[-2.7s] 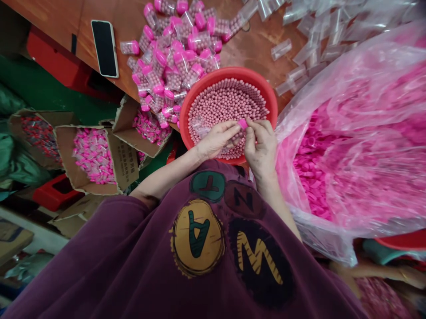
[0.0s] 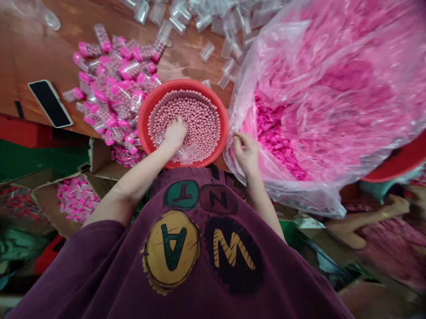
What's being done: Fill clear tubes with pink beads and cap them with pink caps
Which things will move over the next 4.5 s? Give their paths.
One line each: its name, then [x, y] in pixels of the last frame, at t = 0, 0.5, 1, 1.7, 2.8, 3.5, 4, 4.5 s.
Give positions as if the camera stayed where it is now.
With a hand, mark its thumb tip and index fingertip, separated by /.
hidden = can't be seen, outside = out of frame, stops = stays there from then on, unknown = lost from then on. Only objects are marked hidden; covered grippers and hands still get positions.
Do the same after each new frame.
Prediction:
clear plastic tube: [180, 122] [199, 128] [198, 137] [186, 140] [191, 138] [193, 141] stops
pink cap: hidden hidden [233, 121] [204, 128] [191, 127] [195, 132] stops
left hand: [179, 126]/[183, 125] [200, 134]/[204, 122] [196, 129]/[204, 131] [187, 124]/[191, 133] [194, 129]/[198, 131] [198, 131]/[198, 137] stops
right hand: [236, 137]/[232, 133] [254, 120]/[252, 125] [221, 124]/[219, 116] [201, 133]/[196, 132] [193, 129]/[191, 126] [197, 134]/[194, 131] stops

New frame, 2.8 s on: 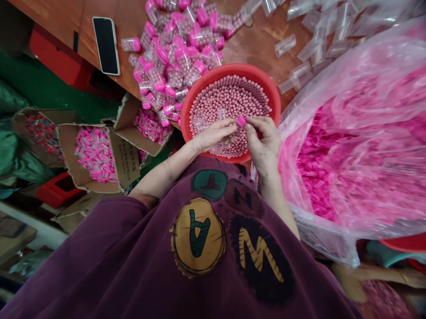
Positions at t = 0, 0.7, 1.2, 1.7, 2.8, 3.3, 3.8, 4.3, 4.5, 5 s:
clear plastic tube: [232, 132] [236, 136] [235, 137] [235, 137] [233, 134] [231, 133] [233, 142] [205, 138] [156, 124] hidden
pink cap: [242, 121] [244, 127] [242, 128] [242, 128] [239, 127] [237, 126] [237, 132] [200, 131] [156, 122] hidden
clear plastic tube: [222, 115] [222, 115] [222, 115] [222, 115] [222, 115] [222, 115] [222, 115] [222, 115] [221, 118] [228, 124]
left hand: [241, 124]/[243, 128] [250, 128]/[243, 133] [247, 131]/[242, 133] [247, 130]/[241, 136] [245, 129]/[238, 130] [244, 128]/[239, 130] [250, 130]/[239, 138] [201, 132]/[200, 131] [165, 125]/[158, 114] [223, 126]/[228, 127]
right hand: [245, 123]/[241, 120] [247, 131]/[240, 126] [246, 132]/[239, 129] [245, 133]/[240, 128] [255, 128]/[264, 113] [239, 137]/[246, 116] [222, 143]/[233, 128] [202, 142]/[209, 127] [218, 122]/[222, 114] [231, 126]/[229, 119]

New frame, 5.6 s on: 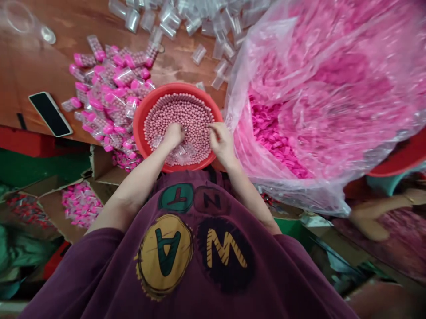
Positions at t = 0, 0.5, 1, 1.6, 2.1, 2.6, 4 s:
clear plastic tube: [182, 130] [190, 128] [183, 135] [183, 137] [183, 139] [184, 139] [182, 143]
left hand: [182, 133]/[183, 135] [195, 130]/[191, 128] [187, 133]/[188, 126] [185, 137]/[186, 129] [187, 137]/[190, 130] [186, 138]/[189, 130] [187, 133]/[187, 132]
right hand: [211, 131]/[206, 126] [252, 122]/[252, 118] unknown

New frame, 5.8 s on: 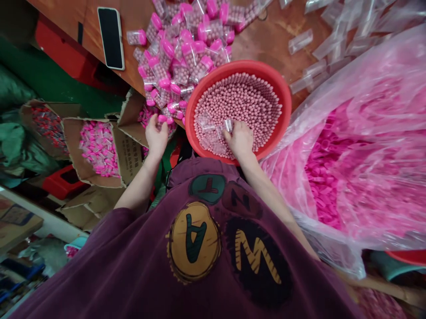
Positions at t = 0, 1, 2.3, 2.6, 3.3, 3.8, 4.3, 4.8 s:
clear plastic tube: [228, 126] [243, 123] [245, 134] [241, 140] [238, 138] [238, 141] [233, 143] [235, 144]
pink cap: hidden hidden [340, 148] [255, 131] [247, 131] [245, 131] [238, 135] [239, 134]
left hand: [172, 118]/[168, 112] [240, 130]/[247, 127] [248, 124]/[259, 123] [248, 132]/[250, 136] [251, 132]/[248, 136] [252, 132]/[247, 135] [246, 135]/[242, 139] [251, 133]/[243, 139]
right hand: [226, 130]/[229, 124] [323, 150]/[316, 149] [303, 124]/[306, 121] [258, 135]/[255, 125] [248, 135]/[244, 125] [247, 137]/[241, 127] [252, 137]/[257, 120] [223, 146]/[235, 128]

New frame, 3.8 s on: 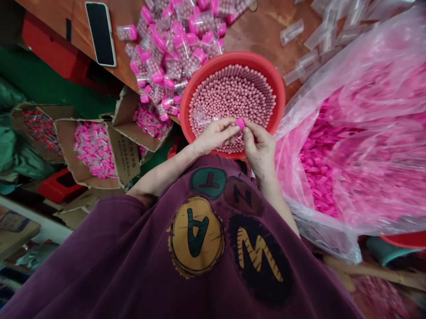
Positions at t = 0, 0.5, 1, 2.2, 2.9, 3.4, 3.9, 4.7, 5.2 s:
clear plastic tube: hidden hidden [215, 121] [221, 120] [221, 109] [235, 121] [238, 128] [232, 129] [233, 126]
pink cap: hidden hidden hidden hidden hidden hidden [265, 120] [244, 120] [247, 119]
left hand: [247, 123]/[243, 127] [241, 127]/[237, 131] [246, 124]/[238, 131] [212, 121]/[219, 119] [219, 113]/[221, 117] [235, 127]/[241, 119] [240, 119]/[250, 121] [239, 118]/[240, 126] [234, 115]/[239, 126]
right hand: [242, 128]/[236, 119] [247, 128]/[251, 112] [220, 141]/[230, 122] [222, 123]/[218, 117] [259, 128]/[255, 123] [300, 137]/[304, 138] [265, 121]/[259, 114] [245, 122]/[241, 117] [248, 119]/[241, 115]

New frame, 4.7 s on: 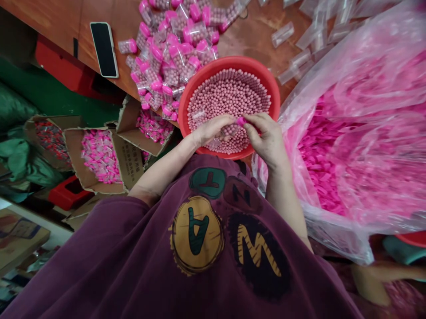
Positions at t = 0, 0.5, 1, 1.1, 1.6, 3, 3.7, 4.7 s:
clear plastic tube: [230, 130] [230, 128] [233, 128] [234, 129] [231, 135] [183, 119] hidden hidden
pink cap: [240, 121] [242, 120] [240, 118] [240, 119] [236, 127] [187, 112] hidden hidden
clear plastic tube: hidden hidden hidden hidden hidden [229, 137] [231, 135] [229, 120]
left hand: [236, 119]/[237, 128] [231, 117]/[236, 127] [241, 119]/[240, 124] [243, 118]/[242, 123] [245, 126]/[238, 132] [190, 111]/[191, 113] [220, 136]/[233, 129] [228, 128]/[235, 124]
right hand: [241, 123]/[237, 118] [243, 120]/[237, 117] [245, 118]/[238, 114] [244, 120]/[237, 116] [238, 134]/[232, 126] [223, 138]/[222, 130] [230, 122]/[228, 126] unknown

